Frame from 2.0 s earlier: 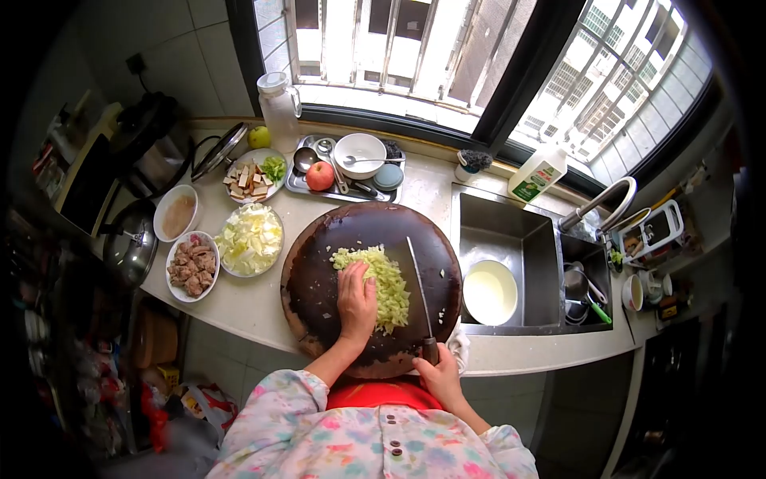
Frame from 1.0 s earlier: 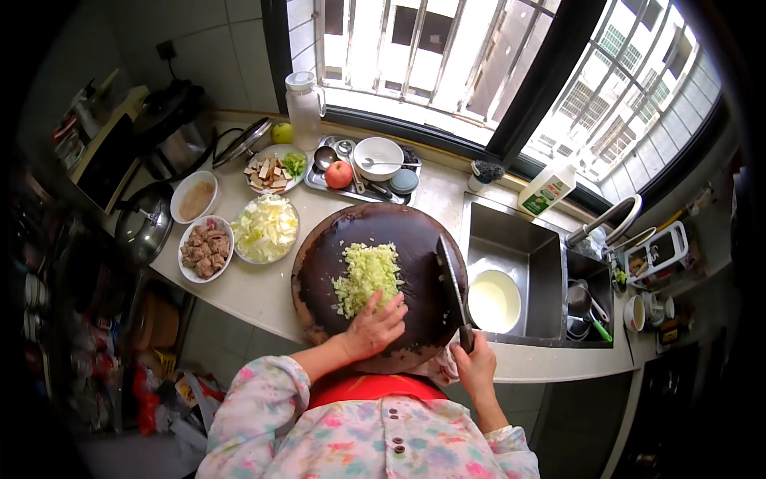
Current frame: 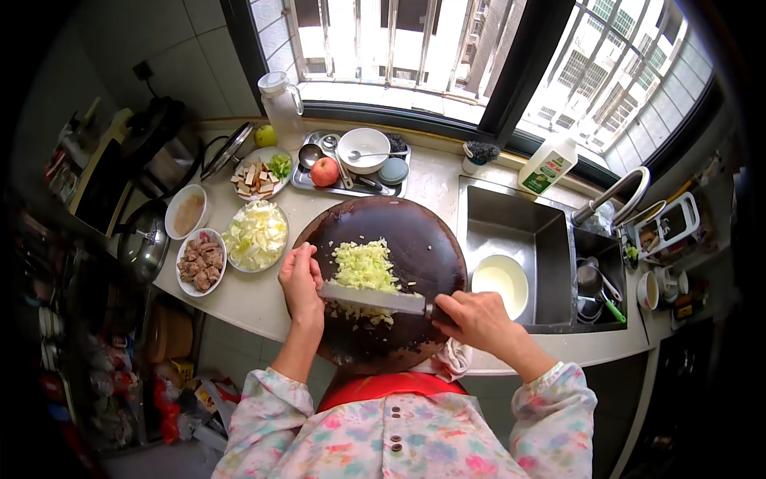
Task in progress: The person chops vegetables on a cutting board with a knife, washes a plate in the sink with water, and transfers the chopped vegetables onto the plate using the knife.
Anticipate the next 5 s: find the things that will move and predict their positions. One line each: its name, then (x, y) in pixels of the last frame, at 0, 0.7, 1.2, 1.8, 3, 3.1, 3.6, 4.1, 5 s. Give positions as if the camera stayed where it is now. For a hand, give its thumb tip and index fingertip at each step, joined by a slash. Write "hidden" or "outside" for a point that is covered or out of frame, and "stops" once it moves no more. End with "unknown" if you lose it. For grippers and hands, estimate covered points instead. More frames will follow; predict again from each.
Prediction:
steel cleaver with wooden handle: (383, 301) (388, 289) (384, 320) (387, 318) (403, 318) (413, 327) (422, 321) (424, 293) (417, 280)
pile of chopped green vegetables: (364, 275) (364, 275) (364, 275) (364, 275) (364, 275) (364, 275) (364, 275) (364, 275) (376, 292)
left hand: (306, 243)/(312, 251) (323, 241)/(327, 249) (321, 271)/(324, 277) (327, 261)/(329, 268) (401, 297)/(396, 293) (423, 301)/(419, 297) (437, 297)/(433, 293) (331, 271)/(325, 265) (369, 265)/(373, 253)
right hand: (440, 324)/(445, 306) (439, 305)/(451, 293) (439, 334)/(449, 324) (440, 335)/(450, 322) (453, 331)/(456, 329) (455, 332)/(457, 332) (471, 328)/(472, 325) (483, 325)/(492, 312) (432, 332)/(449, 316)

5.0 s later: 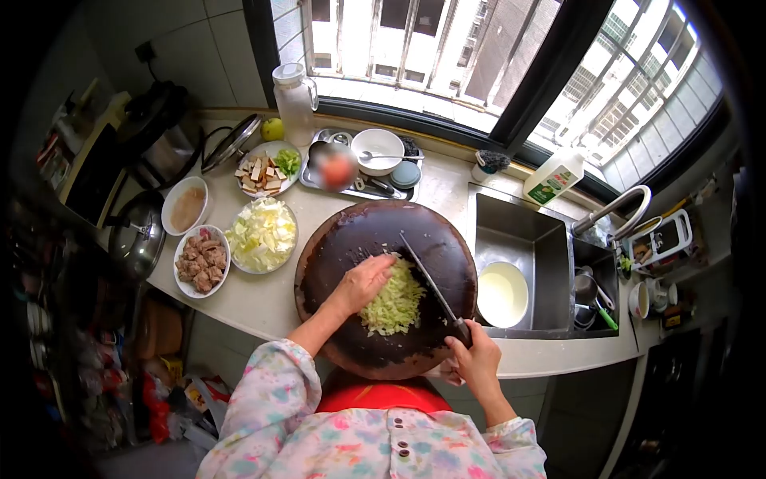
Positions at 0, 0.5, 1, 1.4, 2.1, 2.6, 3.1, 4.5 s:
gray cabinet door: hidden hidden hidden (358, 373) (373, 386) (402, 399) stops
gray cabinet door: hidden hidden hidden hidden hidden (294, 320) (286, 333) (240, 352)
left hand: (388, 272)/(391, 259) (397, 272)/(402, 265) (391, 291)/(390, 285) (258, 353)/(261, 351) (246, 367)/(248, 362) (236, 378)/(238, 375) (272, 402)/(275, 402) (242, 403)/(243, 402)
right hand: (450, 339)/(465, 323) (443, 344)/(456, 332) (358, 391)/(365, 387) (346, 362)/(343, 356) (338, 422)/(345, 419) (287, 340)/(296, 329) (262, 387)/(268, 375) (296, 259)/(298, 257)

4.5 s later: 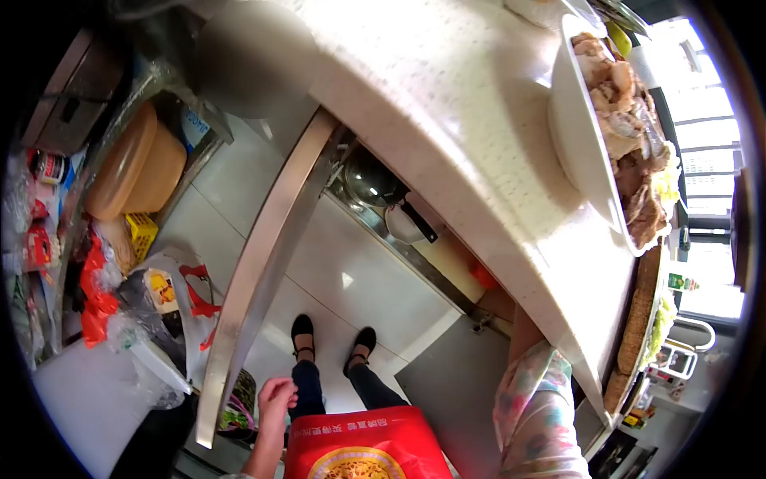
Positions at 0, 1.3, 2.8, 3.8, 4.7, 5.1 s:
pale blue plate: hidden (455, 431) hidden (625, 448) (638, 406) (644, 380)
left hand: (291, 385)/(290, 380) (416, 458)/(412, 444) unknown
right hand: (539, 198)/(536, 194) (485, 450)/(491, 432) unknown

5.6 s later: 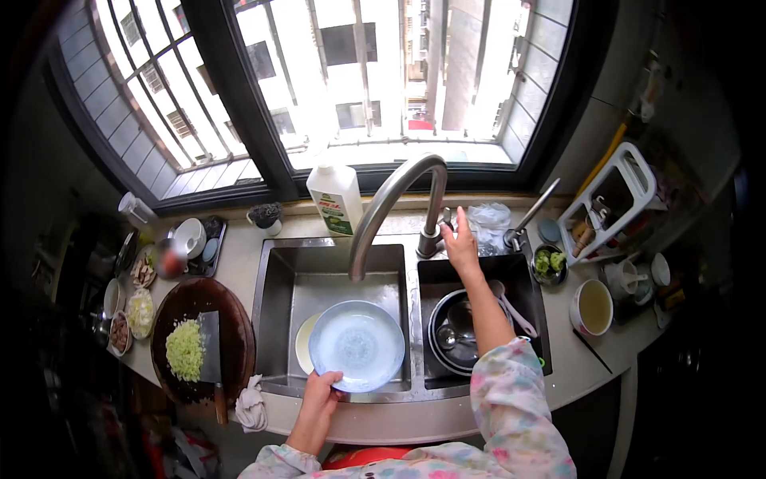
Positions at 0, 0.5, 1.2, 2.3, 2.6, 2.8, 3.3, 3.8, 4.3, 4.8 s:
pale blue plate: (357, 346) (353, 326) (357, 323) (359, 322) (330, 337) (315, 335) (355, 338) (451, 312) (456, 300) (462, 297)
left hand: (339, 374)/(336, 361) (342, 350)/(340, 341) (341, 342)/(341, 336) (344, 345)/(342, 333) (317, 357)/(304, 340) (305, 361)/(294, 340) (330, 359)/(322, 341) (427, 330)/(420, 317) (440, 316)/(430, 307) (445, 314)/(437, 306)
right hand: (443, 227)/(455, 213) (446, 205)/(448, 209) (389, 315)/(385, 311) (409, 298)/(411, 284) (448, 213)/(454, 205) (450, 212)/(452, 207) (460, 260)/(465, 249) (512, 258)/(518, 244) (482, 269)/(476, 268) (511, 256)/(514, 251)

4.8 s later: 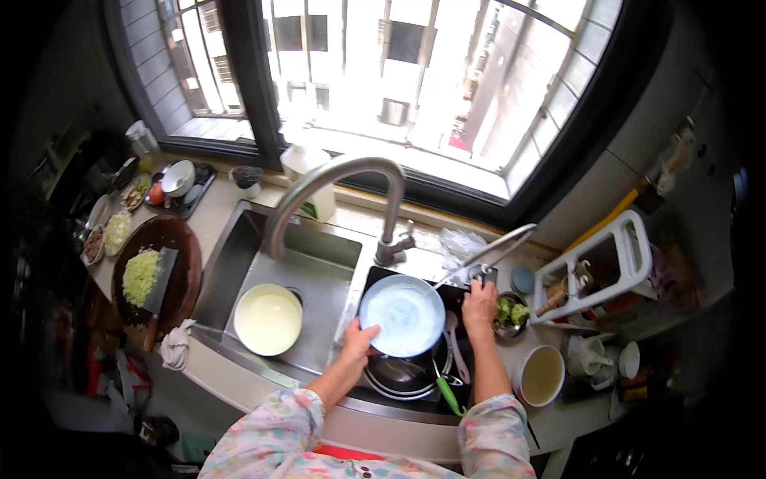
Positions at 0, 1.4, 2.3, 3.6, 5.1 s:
pale blue plate: (402, 316) (253, 306) (275, 299) (229, 304) (190, 311)
round dark wooden cutting board: (157, 274) (157, 274) (157, 274) (167, 289) (174, 287)
thin curved steel tap: (507, 245) (460, 260) (460, 260) hidden hidden
left hand: (379, 326)/(375, 316) (255, 317)/(246, 302) (188, 287)/(184, 267) (123, 284)/(125, 283) (114, 187)/(122, 187)
right hand: (470, 292)/(474, 288) (278, 321)/(266, 295) (297, 306)/(297, 290) (223, 323)/(239, 315) (181, 333)/(193, 327)

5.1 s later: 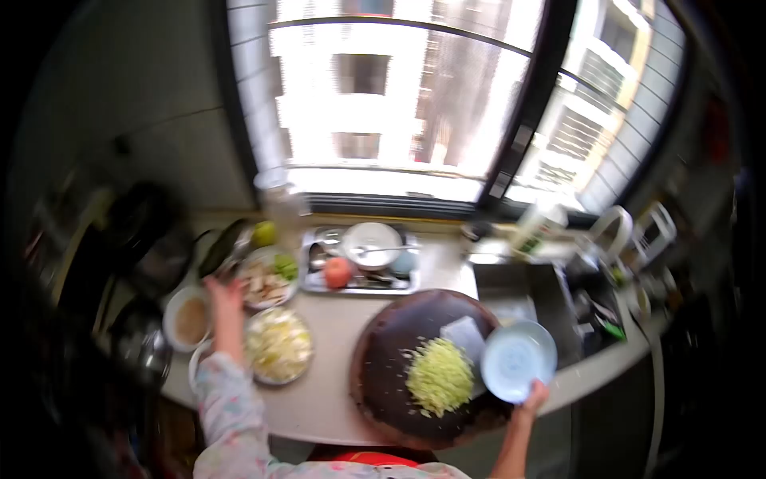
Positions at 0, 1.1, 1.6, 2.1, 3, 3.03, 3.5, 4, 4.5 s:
steel cleaver with wooden handle: (468, 345) (468, 345) (468, 345) (468, 345) (468, 345) (468, 345) (468, 345) (477, 357) (482, 355)
pale blue plate: (518, 360) (386, 407) (328, 413) (423, 365) (323, 420) (323, 420) (301, 402) stops
plate of cabbage pieces: (278, 345) (278, 345) (278, 345) (278, 345) (285, 328) (288, 326) stops
left hand: (204, 274)/(213, 271) (241, 282)/(239, 278) (226, 280)/(225, 278) (197, 290)/(197, 284) (283, 368)/(290, 366) (285, 368)/(291, 366) (269, 391)/(269, 381) (355, 407)/(350, 391) (475, 402)/(477, 389)
right hand: (533, 378)/(531, 368) (419, 418)/(420, 409) (363, 421)/(364, 413) (427, 391)/(423, 381) (353, 424)/(353, 417) (353, 424)/(352, 416) (333, 414)/(339, 403) (499, 398)/(511, 381) (508, 398)/(513, 384)

